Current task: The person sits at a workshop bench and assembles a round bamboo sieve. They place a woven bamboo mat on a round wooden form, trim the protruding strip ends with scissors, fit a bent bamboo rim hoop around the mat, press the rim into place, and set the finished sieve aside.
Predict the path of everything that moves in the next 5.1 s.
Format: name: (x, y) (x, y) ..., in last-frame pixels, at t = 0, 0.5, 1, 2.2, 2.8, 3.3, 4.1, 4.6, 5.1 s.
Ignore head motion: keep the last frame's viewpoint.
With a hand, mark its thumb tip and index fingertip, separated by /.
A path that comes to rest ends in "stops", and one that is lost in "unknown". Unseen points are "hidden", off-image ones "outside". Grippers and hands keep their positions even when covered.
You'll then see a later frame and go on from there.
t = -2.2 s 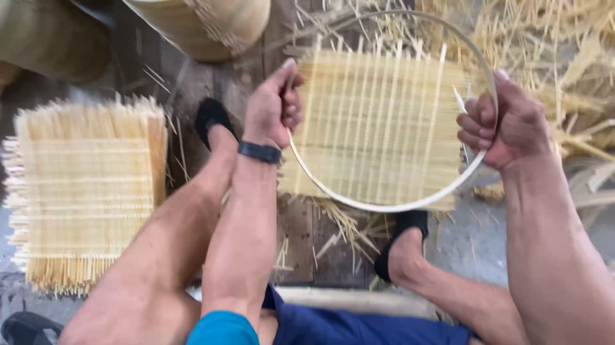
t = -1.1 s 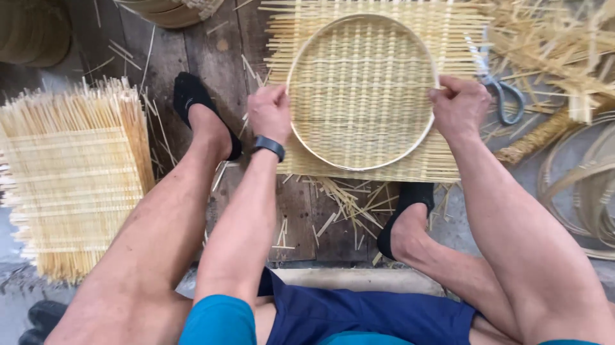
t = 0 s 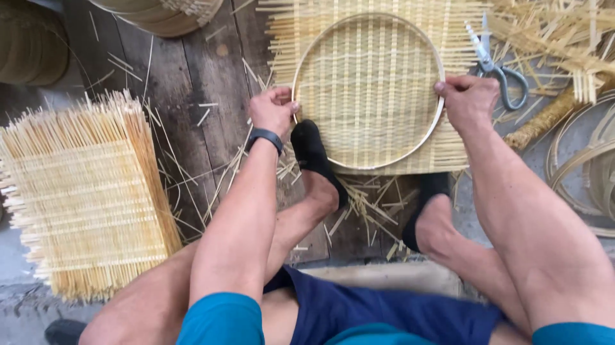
bamboo rim hoop: (369, 91) (366, 95) (383, 88) (364, 104) (365, 117) (359, 100) (379, 70) (373, 104) (363, 90)
woven bamboo mat: (373, 81) (373, 81) (387, 73) (365, 98) (366, 113) (359, 101) (380, 69) (380, 103) (373, 93)
round wooden form: hidden hidden hidden hidden hidden hidden hidden (373, 103) (363, 90)
left hand: (296, 106)/(293, 95) (296, 105)/(293, 99) (368, 14)/(368, 8) (359, 16)/(343, 37) (317, 49)/(315, 73) (298, 77)/(280, 69) (265, 82)/(277, 82) (300, 77)/(281, 73) (347, 109)/(336, 85)
right hand: (439, 89)/(446, 83) (438, 90)/(443, 85) (336, 164)/(339, 124) (414, 28)/(413, 42) (358, 23)/(363, 37) (515, 102)/(518, 97) (468, 80)/(455, 89) (478, 87)/(472, 82) (370, 92)/(367, 45)

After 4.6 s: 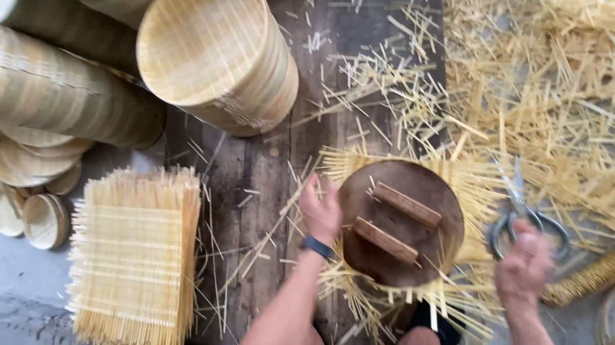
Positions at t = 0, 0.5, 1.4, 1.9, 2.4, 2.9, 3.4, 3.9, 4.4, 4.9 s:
bamboo rim hoop: (401, 224) (390, 214) (394, 224) (388, 219) (390, 220) (395, 219) (390, 222) (389, 222) (390, 221) (397, 221)
woven bamboo mat: (406, 228) (396, 222) (398, 234) (388, 228) (391, 227) (390, 224) (380, 227) (375, 220) (378, 213) (387, 207)
round wooden form: (401, 223) (390, 214) (394, 224) (388, 219) (390, 220) (394, 219) (390, 222) (388, 222) (389, 221) (396, 221)
metal scissors: (523, 211) (523, 211) (514, 232) (501, 264) (473, 222) (457, 202) (457, 207) (462, 208) (465, 212) (476, 219)
left hand: (337, 190)/(323, 181) (374, 226)/(366, 205) (423, 245)/(411, 196) (417, 237)/(403, 196) (412, 242)/(404, 196) (405, 250)/(414, 203) (384, 252)/(416, 219) (377, 254)/(410, 234) (415, 201)/(353, 198) (427, 230)/(379, 192)
right hand: (510, 232)/(506, 224) (396, 216)/(396, 180) (500, 271)/(528, 258) (486, 274)/(511, 268) (468, 233)/(492, 230) (459, 221)/(491, 218) (474, 222)/(486, 214) (476, 220)/(486, 216) (474, 223)/(487, 222) (470, 233)/(493, 235)

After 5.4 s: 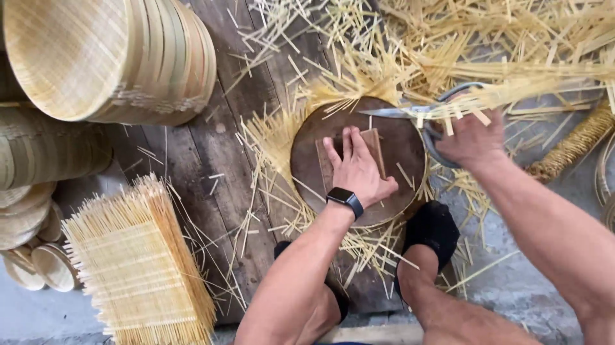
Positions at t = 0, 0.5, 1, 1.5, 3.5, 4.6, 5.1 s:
metal scissors: (421, 115) (423, 106) (449, 120) (442, 110) (557, 53) (491, 102) (491, 102)
left hand: (390, 176)/(344, 126) (375, 192)/(359, 133) (366, 196)/(377, 146) (377, 196)/(371, 162) (362, 143)/(359, 135) (314, 122)/(308, 123) (306, 172)/(304, 174)
right hand: (450, 122)/(466, 123) (437, 131)/(464, 105) (453, 132)/(475, 126) (452, 125)/(475, 110) (544, 108)/(556, 101) (425, 185)/(437, 161) (422, 177)/(437, 165)

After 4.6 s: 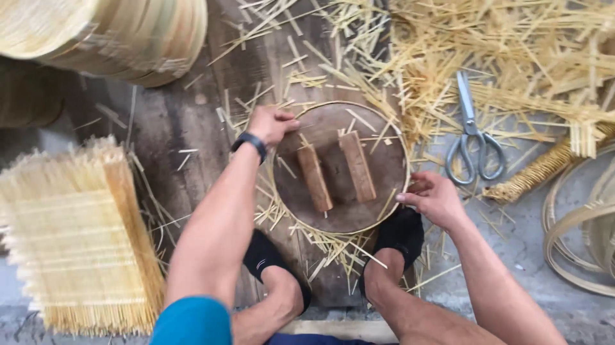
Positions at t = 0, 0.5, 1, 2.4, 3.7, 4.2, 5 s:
bamboo rim hoop: (340, 167) (341, 165) (341, 153) (377, 122) (332, 154) (316, 73) outside
woven bamboo mat: hidden hidden hidden (379, 115) (332, 154) (316, 73) outside
round wooden form: (339, 167) (334, 167) (327, 161) (345, 205) hidden (253, 232) (253, 232)
left hand: (297, 120)/(291, 119) (281, 170)/(277, 171) (301, 193)/(305, 191) (342, 172)/(335, 123) (348, 153)/(347, 132) (259, 153)/(268, 135) (78, 35)/(80, 12)
right hand: (398, 200)/(409, 178) (396, 192)/(409, 182) (395, 189)/(389, 181) (354, 165)/(353, 151) (392, 222)/(388, 212) (393, 218)/(392, 211) (396, 210)/(395, 203)

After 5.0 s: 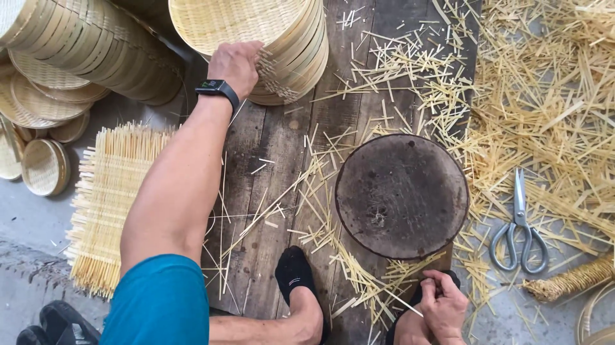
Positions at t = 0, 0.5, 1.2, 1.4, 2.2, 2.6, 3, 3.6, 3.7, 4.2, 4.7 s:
bamboo rim hoop: (240, 10) (255, 23) stops
woven bamboo mat: (240, 10) (255, 23) stops
woven bamboo mat: (120, 196) (136, 209) (16, 103) (354, 128) (412, 197) (411, 193) (416, 203) (421, 203) stops
bamboo rim hoop: hidden hidden hidden hidden hidden hidden outside outside (499, 220) (453, 213) (437, 218)
left hand: (251, 54)/(259, 41) (198, 218)/(168, 211) (66, 159)/(65, 155) (295, 214)/(307, 194) (353, 212)/(335, 187) (377, 260)/(403, 223) (378, 273)/(405, 232) (403, 157)/(410, 164) (388, 137)/(404, 156) (358, 154)/(372, 168) (356, 156)/(363, 168)
right hand: (427, 278)/(428, 271) (425, 276)/(426, 269) (431, 269)/(428, 265) (467, 257)/(456, 255) (470, 236)/(465, 225) (475, 239)/(470, 233) outside outside/(588, 333) (569, 333)/(545, 308) (556, 209)/(549, 182) (553, 217)/(550, 193)

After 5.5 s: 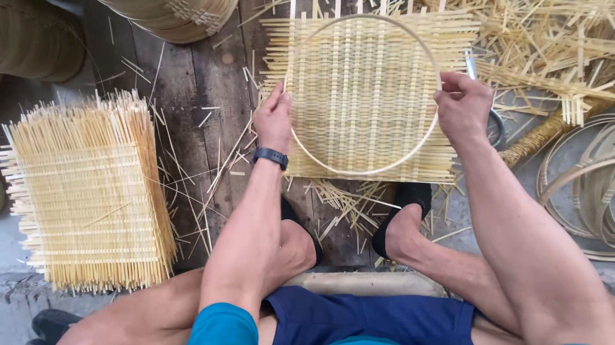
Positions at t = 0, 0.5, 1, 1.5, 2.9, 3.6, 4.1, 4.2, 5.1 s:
woven bamboo mat: (367, 94) (367, 94) (367, 94) (367, 94) (359, 117) (353, 106) (352, 97) (352, 97) (385, 100)
bamboo rim hoop: (364, 95) (362, 95) (360, 100) (356, 96) (357, 125) (352, 109) (352, 97) (352, 97) (379, 116)
left hand: (287, 97)/(281, 80) (283, 101)/(286, 84) (290, 105)/(285, 97) (286, 105)/(282, 100) (354, 46)/(339, 60) (318, 39)/(310, 61) (260, 77)/(262, 81) (266, 80)/(268, 85) (277, 90)/(304, 93)
right hand: (437, 91)/(439, 75) (432, 96)/(436, 87) (432, 93)/(439, 89) (428, 91)/(435, 88) (390, 45)/(390, 51) (401, 43)/(400, 76) (535, 66)/(544, 84) (540, 95)/(542, 96) (471, 95)/(448, 91)

